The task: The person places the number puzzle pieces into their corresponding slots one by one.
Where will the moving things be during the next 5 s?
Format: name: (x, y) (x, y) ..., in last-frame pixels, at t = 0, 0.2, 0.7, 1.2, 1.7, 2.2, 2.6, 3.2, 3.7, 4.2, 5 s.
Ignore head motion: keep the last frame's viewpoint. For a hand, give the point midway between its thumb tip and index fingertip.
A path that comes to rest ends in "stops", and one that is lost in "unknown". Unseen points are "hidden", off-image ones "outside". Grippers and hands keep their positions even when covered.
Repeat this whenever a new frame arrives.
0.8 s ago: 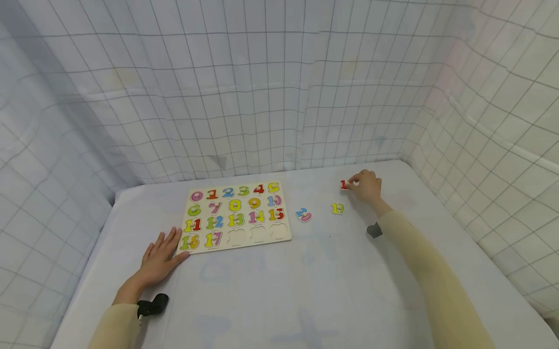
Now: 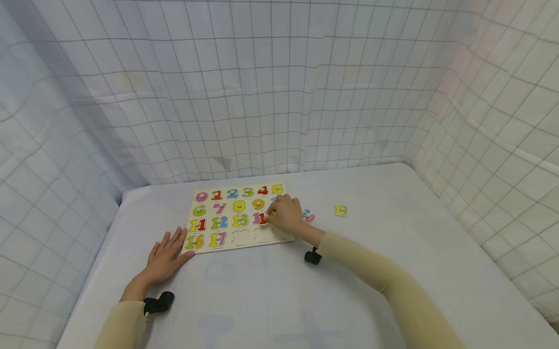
red and yellow number 18 puzzle piece: (266, 219) (253, 225) (239, 235) stops
yellow and green number 19 puzzle piece: (341, 210) (341, 210) (341, 210) (341, 210) (341, 210) (341, 210) (341, 210) (341, 210) (340, 210) (326, 208) (266, 232)
right hand: (258, 218) (245, 224) (231, 234) (231, 236) (237, 229) (300, 199) (325, 203) (334, 210) (333, 210) (319, 208) (258, 231)

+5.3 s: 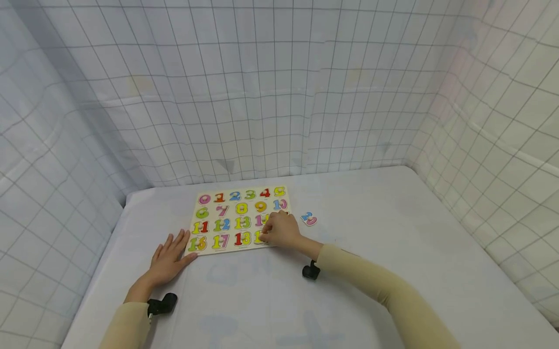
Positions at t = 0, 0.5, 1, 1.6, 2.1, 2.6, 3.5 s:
right hand: (254, 237) (256, 236) (256, 237) (289, 217) (301, 218) (300, 219) unknown

